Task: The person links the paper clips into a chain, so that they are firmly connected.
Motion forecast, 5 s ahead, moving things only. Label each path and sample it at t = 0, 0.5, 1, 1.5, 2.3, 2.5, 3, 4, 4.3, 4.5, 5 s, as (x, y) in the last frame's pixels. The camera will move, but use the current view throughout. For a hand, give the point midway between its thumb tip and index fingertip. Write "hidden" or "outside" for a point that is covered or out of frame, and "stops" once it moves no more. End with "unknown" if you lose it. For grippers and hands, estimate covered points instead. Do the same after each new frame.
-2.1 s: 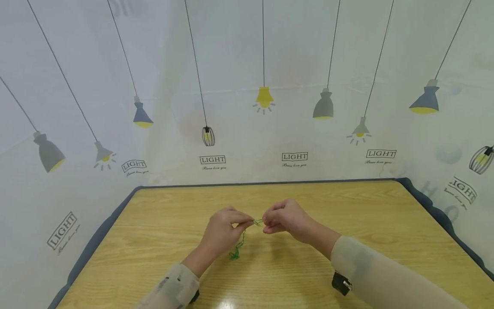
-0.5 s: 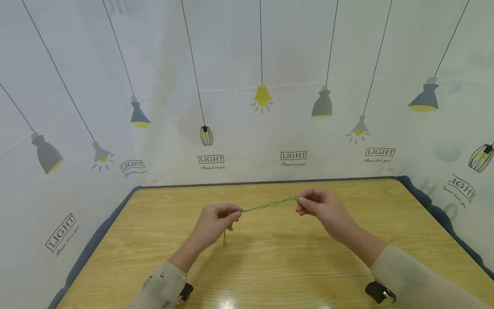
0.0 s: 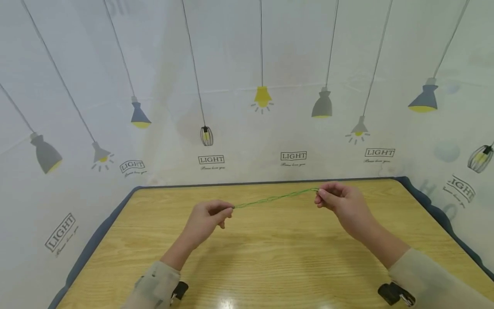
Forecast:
green paper clip chain: (275, 198) (276, 198) (273, 201) (273, 222) (275, 224) (272, 229) (270, 222) (271, 220) stops
left hand: (235, 206) (230, 203) (228, 198) (239, 199) (267, 198) (269, 197) (271, 198) stops
right hand: (314, 190) (322, 189) (322, 190) (308, 194) (291, 192) (286, 190) (279, 194) stops

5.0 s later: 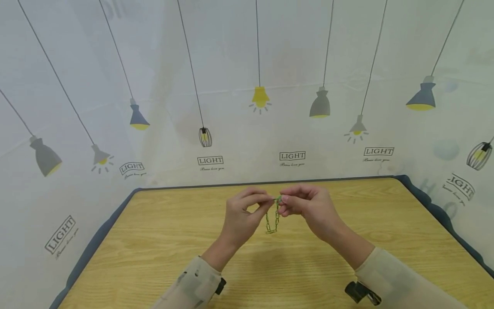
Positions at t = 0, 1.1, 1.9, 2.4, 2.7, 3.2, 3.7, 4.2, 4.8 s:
green paper clip chain: (272, 220) (274, 221) (279, 216) (276, 214) (274, 215) (282, 218) (281, 228) (280, 242) (280, 250)
left hand: (272, 199) (274, 198) (271, 197) (266, 193) (266, 194) (271, 208) (272, 219) (271, 233) (272, 248)
right hand: (280, 195) (276, 195) (276, 194) (280, 205) (281, 208) (291, 205) (287, 221) (284, 236) (285, 243)

